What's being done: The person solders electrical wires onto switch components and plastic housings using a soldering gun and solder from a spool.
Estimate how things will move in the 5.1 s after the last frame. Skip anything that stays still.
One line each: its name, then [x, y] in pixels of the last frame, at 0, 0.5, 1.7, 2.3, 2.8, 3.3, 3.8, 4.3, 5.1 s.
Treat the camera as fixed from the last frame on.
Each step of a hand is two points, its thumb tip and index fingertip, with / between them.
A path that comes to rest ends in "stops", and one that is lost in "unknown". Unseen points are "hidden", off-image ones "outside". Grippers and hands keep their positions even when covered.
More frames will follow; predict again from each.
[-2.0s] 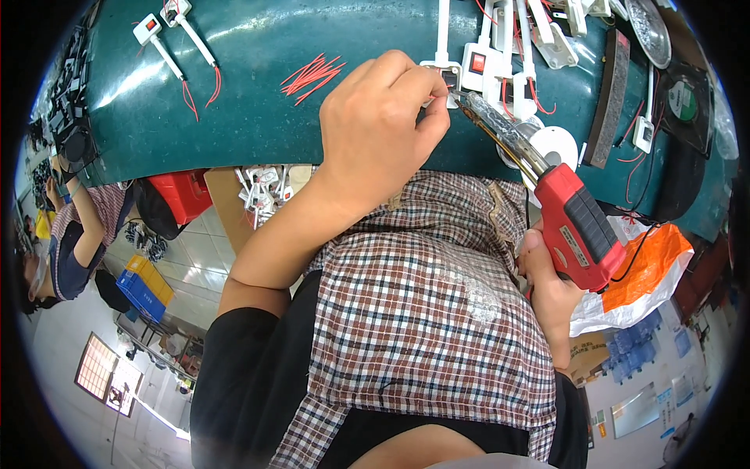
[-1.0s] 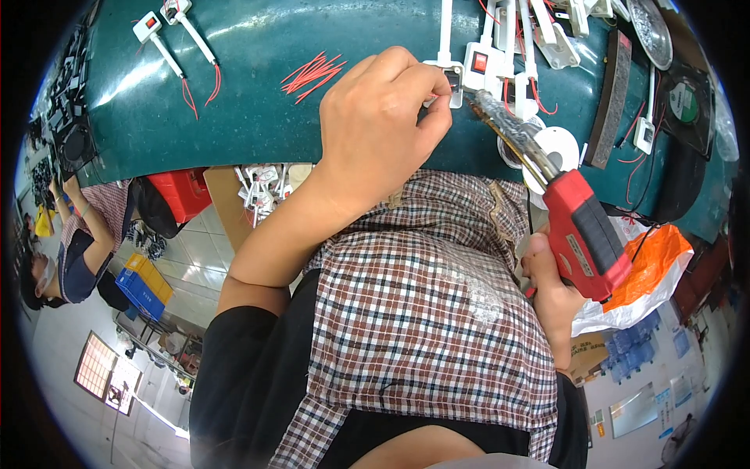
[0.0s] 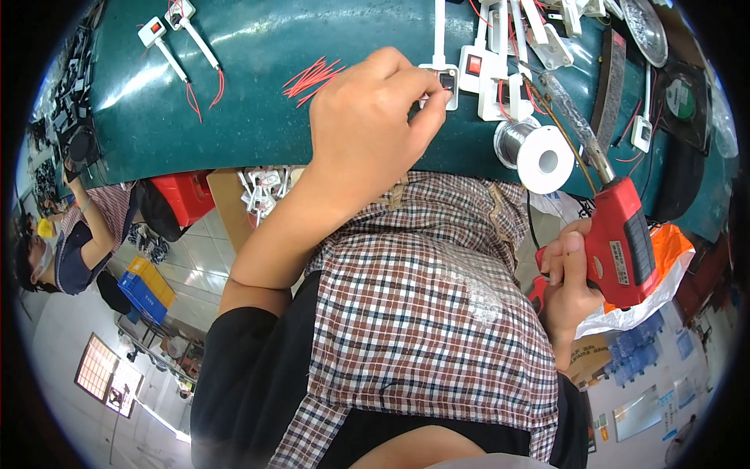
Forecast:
red soldering gun: [615, 220] [629, 229] [635, 233] [646, 237] [653, 240] [653, 245] [651, 245] [647, 244] [584, 214]
white switch housing with stem: [439, 80] [411, 38] outside stops
white switch housing with stem: hidden hidden hidden outside outside [442, 55] [437, 57] stops
left hand: [435, 96]/[429, 89] [361, 6]/[367, 2] outside outside outside [433, 63]/[413, 46] [420, 67]/[403, 59] [431, 107]/[441, 99] [431, 75]/[425, 68]
right hand: [571, 229]/[570, 231] [586, 233]/[581, 233] [594, 237]/[597, 231] [606, 237]/[603, 233] [611, 240]/[608, 232] [611, 246]/[604, 237] [608, 243]/[602, 244] [603, 245]/[596, 238] [535, 236]/[541, 230]

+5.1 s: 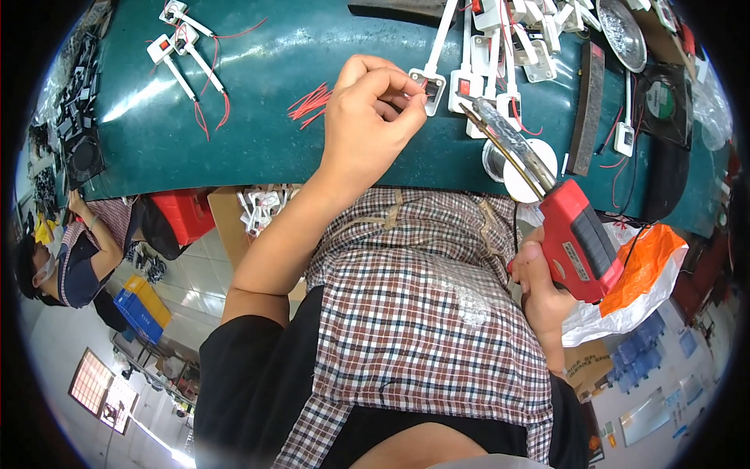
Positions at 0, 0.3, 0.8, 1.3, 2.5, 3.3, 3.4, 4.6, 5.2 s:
red soldering gun: [570, 219] [556, 203] [552, 202] [547, 201] [604, 224] [563, 203] [562, 201] [551, 194] [563, 199]
left hand: [422, 98]/[415, 92] [423, 100]/[417, 94] [419, 102]/[418, 94] [422, 102]/[419, 96] [440, 67]/[420, 55] [418, 96]/[414, 91] [418, 95]/[415, 91] [415, 88]/[412, 83] [416, 89]/[413, 84]
right hand: [524, 244]/[529, 238] [516, 229]/[522, 221] [515, 230]/[520, 225] [511, 228]/[518, 220] [552, 235]/[558, 225] [521, 230]/[527, 221] [518, 228]/[525, 219] [509, 221]/[520, 209] [516, 224]/[528, 212]

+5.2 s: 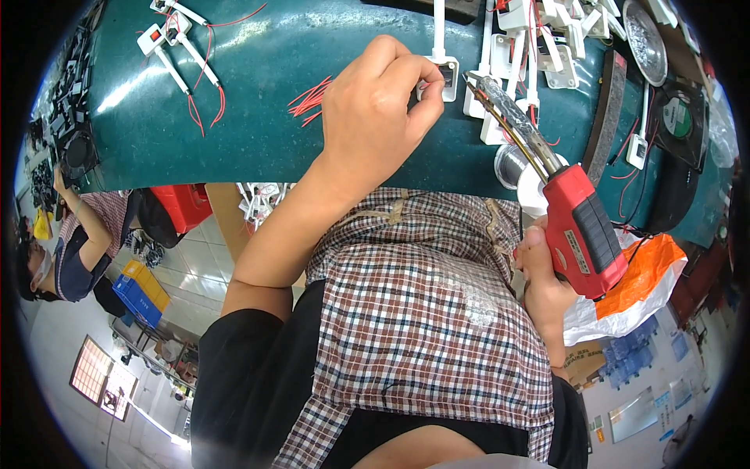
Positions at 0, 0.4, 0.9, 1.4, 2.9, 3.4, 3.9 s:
red soldering gun: [573, 209] [574, 210] [575, 211] [574, 209] [557, 203] [559, 204] [574, 211]
short red wire: hidden hidden hidden [323, 93] [439, 86] [439, 83] [440, 80]
left hand: [429, 83]/[426, 78] [430, 83]/[427, 77] [422, 83]/[423, 80] [330, 107]/[315, 105] [426, 91]/[426, 89] unknown
right hand: [524, 230]/[536, 219] [525, 231]/[539, 217] [527, 231]/[538, 221] [528, 230]/[538, 219] [512, 231]/[520, 210] [516, 232]/[525, 215] [526, 230]/[535, 220]

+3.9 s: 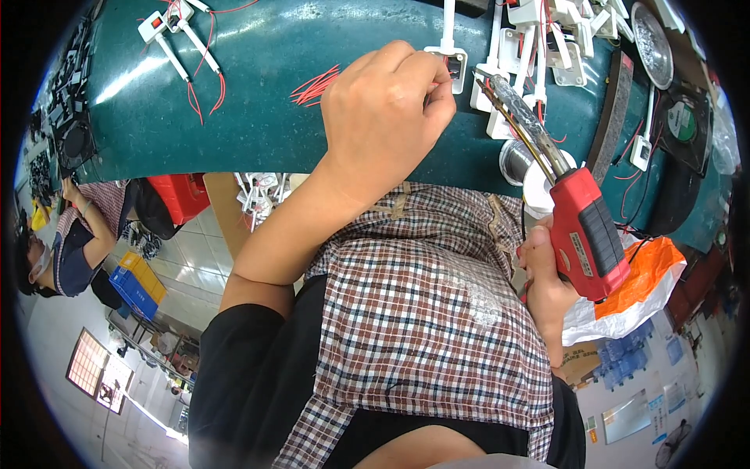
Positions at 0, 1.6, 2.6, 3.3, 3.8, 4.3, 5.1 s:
red soldering gun: [579, 211] [563, 198] [574, 205] [606, 216] [620, 232] [644, 253] [644, 254]
white switch housing with stem: [448, 63] [448, 63] [448, 63] [446, 64] outside outside outside
white switch housing with stem: [498, 124] [498, 124] [498, 124] [498, 124] [498, 124] [507, 118] [441, 65]
short red wire: [448, 73] [444, 76] hidden [429, 86] hidden hidden hidden
left hand: [433, 84]/[433, 83] [435, 76]/[425, 68] unknown
right hand: [530, 228]/[539, 218] [520, 221]/[531, 209] [527, 225]/[538, 211] [552, 226]/[560, 214] [568, 232]/[575, 219] [599, 247]/[606, 227] [596, 248]/[602, 230]

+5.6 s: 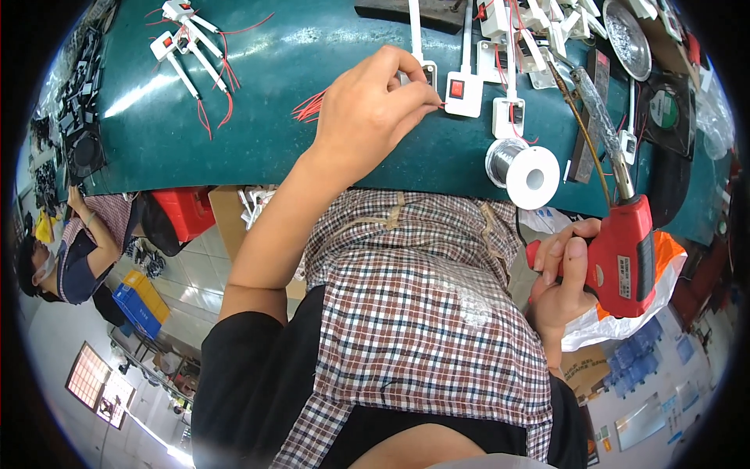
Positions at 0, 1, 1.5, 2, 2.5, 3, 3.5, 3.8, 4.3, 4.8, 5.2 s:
red soldering gun: [625, 237] [578, 205] [602, 216] [574, 210] [555, 196] [551, 195] [558, 200] [554, 196] [574, 206] [576, 210] [579, 216]
white switch housing with stem: [422, 76] [387, 77] [423, 73] [429, 76] stops
left hand: [426, 111]/[429, 99] [392, 77]/[387, 77] [434, 89]/[426, 84] [427, 89]/[422, 87] [427, 90]/[419, 88] [428, 91]/[420, 89] [428, 92]/[420, 90] [428, 92]/[420, 90] [428, 92]/[420, 90] [430, 90]/[422, 88] [411, 78]/[403, 68]
right hand: [573, 237]/[579, 221] [519, 227]/[527, 213] [545, 228]/[553, 214] [527, 232]/[537, 216] [513, 223]/[526, 204] [512, 222]/[523, 207] [519, 224]/[529, 209] [514, 223]/[525, 208] [528, 227]/[535, 224] [530, 230]/[535, 223] [530, 234]/[533, 230]

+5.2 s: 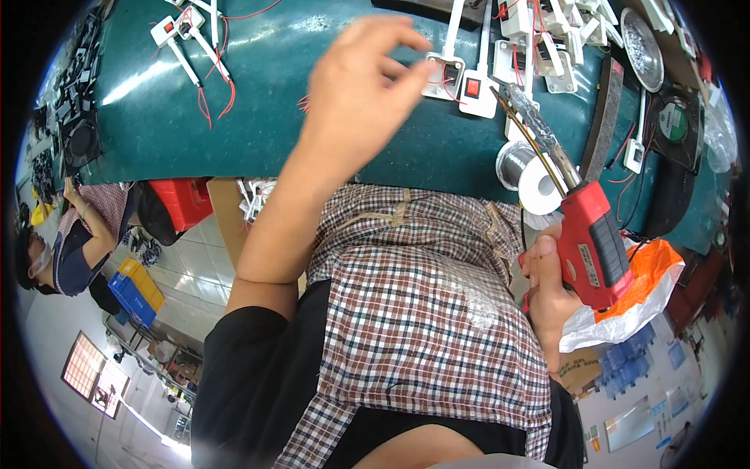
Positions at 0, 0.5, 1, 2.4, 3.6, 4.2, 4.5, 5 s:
red soldering gun: [587, 223] [588, 222] [568, 210] [556, 200] [627, 243] [650, 252] [648, 264] [675, 279]
white switch housing with stem: [444, 73] [444, 73] [444, 73] [444, 73] [444, 83] outside stops
white switch housing with stem: [507, 60] [507, 60] [507, 60] [507, 60] [507, 60] [507, 60] [509, 60] [553, 70]
short red wire: hidden [344, 90] [438, 85] [446, 89] hidden hidden hidden hidden
left hand: [427, 72]/[419, 61] [348, 101]/[332, 97] [438, 90]/[435, 81] [434, 90]/[434, 85] [448, 46]/[433, 37] outside outside outside
right hand: [538, 238]/[541, 233] [538, 238]/[544, 230] [529, 230]/[538, 221] [512, 230]/[520, 211] [579, 238]/[574, 242] [609, 246]/[599, 247] [611, 255]/[603, 254] [647, 259]/[637, 254]

